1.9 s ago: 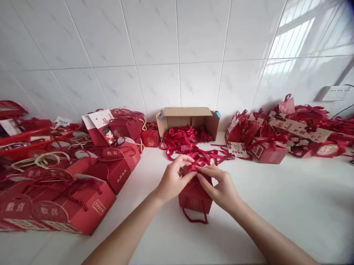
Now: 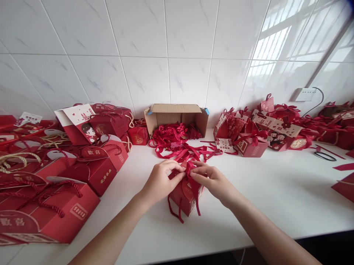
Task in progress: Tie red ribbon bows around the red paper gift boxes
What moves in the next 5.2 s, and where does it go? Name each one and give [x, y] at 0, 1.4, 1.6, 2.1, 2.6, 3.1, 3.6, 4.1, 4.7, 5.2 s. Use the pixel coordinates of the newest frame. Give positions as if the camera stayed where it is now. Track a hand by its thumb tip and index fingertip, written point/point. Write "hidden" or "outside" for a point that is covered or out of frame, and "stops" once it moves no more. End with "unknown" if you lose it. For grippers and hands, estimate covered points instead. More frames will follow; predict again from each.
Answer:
red gift box with cream printed panel: [186, 194] [192, 199] [192, 197] [189, 197] [189, 198] [188, 197] [189, 196] [188, 197] [190, 197] [191, 197]
red satin ribbon: [189, 172] [191, 184] [191, 180] [190, 191] [191, 192] [191, 192] [191, 192] [191, 193] [189, 187] [188, 181]
left hand: [183, 172]/[184, 175] [185, 177]/[187, 179] [186, 176]/[188, 178] [182, 172]/[179, 176] [180, 178]/[183, 179] [184, 171]/[184, 172] [186, 178]/[180, 180] [186, 177]/[176, 181] [193, 173]/[189, 176] [194, 176]/[184, 181]
right hand: [189, 173]/[190, 183] [198, 171]/[189, 156] [197, 179]/[190, 172] [198, 184]/[183, 187] [194, 191]/[182, 190] [193, 193]/[181, 192] [193, 193]/[182, 193] [192, 193]/[181, 193] [194, 186]/[185, 192] [200, 172]/[201, 174]

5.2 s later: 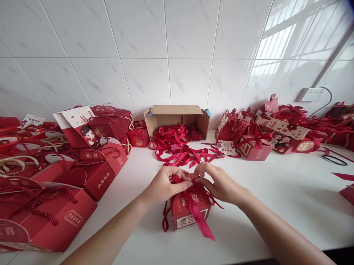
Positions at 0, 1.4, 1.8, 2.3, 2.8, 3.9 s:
red satin ribbon: [188, 188] [189, 192] [190, 193] [189, 190] [188, 192] [184, 196]
left hand: [194, 183]/[183, 188] [194, 187]/[181, 188] [194, 195]/[182, 189] [190, 187]/[182, 189] [192, 189]/[181, 191] [161, 159]/[174, 171]
right hand: [200, 178]/[202, 180] [201, 174]/[207, 182] [202, 174]/[207, 182] [202, 177]/[203, 184] [203, 177]/[204, 183] [200, 181]/[196, 173]

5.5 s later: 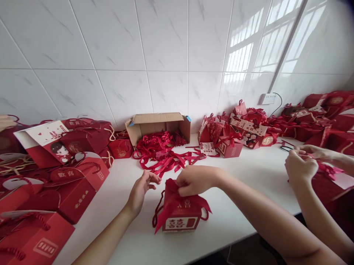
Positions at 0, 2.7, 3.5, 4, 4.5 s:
red gift box with cream printed panel: [181, 211] [240, 157] stops
red satin ribbon: [176, 196] [234, 143] stops
red satin ribbon: hidden [183, 158] [177, 154] [171, 150] hidden
left hand: [148, 170]/[156, 182] [168, 222]/[166, 176] [156, 165]/[158, 154] [169, 150]/[172, 145] [153, 141]/[153, 148]
right hand: [180, 194]/[190, 192] [185, 163]/[191, 163] unknown

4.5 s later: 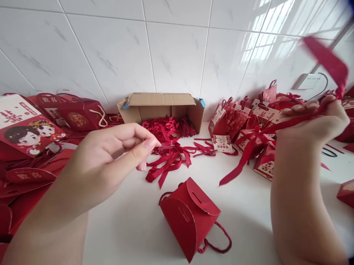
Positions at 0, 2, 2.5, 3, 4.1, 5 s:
plain red gift box with gold lettering: [189, 218] [189, 218] [189, 218] [198, 210] [182, 196] [179, 197]
red satin ribbon: hidden [241, 130] [222, 134] [272, 156] [239, 179] [232, 184]
left hand: [152, 143]/[152, 155] [147, 140]/[148, 148] [165, 161]/[166, 168] [209, 256]/[190, 205] [180, 195]/[187, 180] [183, 177]/[179, 186]

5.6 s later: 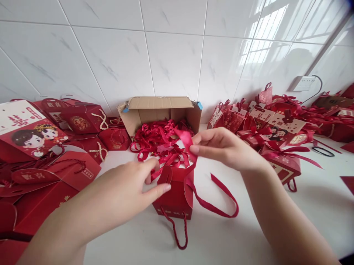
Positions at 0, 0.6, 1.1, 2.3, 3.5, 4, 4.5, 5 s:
plain red gift box with gold lettering: [175, 193] [178, 188] [180, 193] [171, 260] stops
red satin ribbon: [202, 199] [199, 178] [197, 179] [189, 174] [184, 188] [168, 223] [165, 239] [164, 240]
left hand: [164, 185]/[157, 178] [162, 165]/[166, 164] [158, 168]/[167, 162] [154, 196]/[146, 203] [111, 140]/[135, 147] [113, 114]/[146, 131] [125, 109]/[157, 126] [139, 117]/[158, 128]
right hand: [191, 152]/[191, 160] [186, 158]/[201, 167] [182, 165]/[195, 166] [217, 212]/[216, 229] [244, 153]/[236, 146] [237, 122]/[227, 143] [225, 113]/[209, 137] [231, 108]/[216, 135]

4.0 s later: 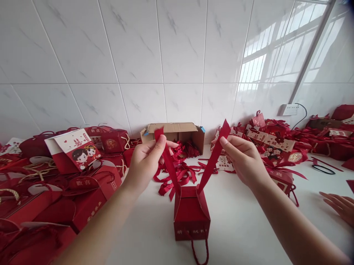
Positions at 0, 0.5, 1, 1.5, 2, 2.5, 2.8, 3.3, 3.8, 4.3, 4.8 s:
red satin ribbon: [189, 191] [189, 192] [189, 193] [192, 147] [189, 157] [196, 154] [191, 199] stops
left hand: [165, 137]/[175, 146] [171, 135]/[182, 143] [176, 138]/[182, 144] [194, 143]/[189, 159] [187, 155]/[188, 159] [186, 165]/[187, 154] [129, 214]/[128, 199] [181, 199]/[182, 190] [196, 208]/[193, 186] [180, 199]/[175, 193] [183, 201]/[176, 193]
right hand: [221, 140]/[219, 151] [212, 137]/[208, 148] [214, 134]/[211, 146] [196, 149]/[188, 146] [201, 154]/[191, 157] [215, 155]/[204, 151] [251, 200]/[256, 212] [211, 201]/[203, 190] [201, 203]/[192, 199] [203, 195]/[208, 204] [196, 200]/[208, 201]

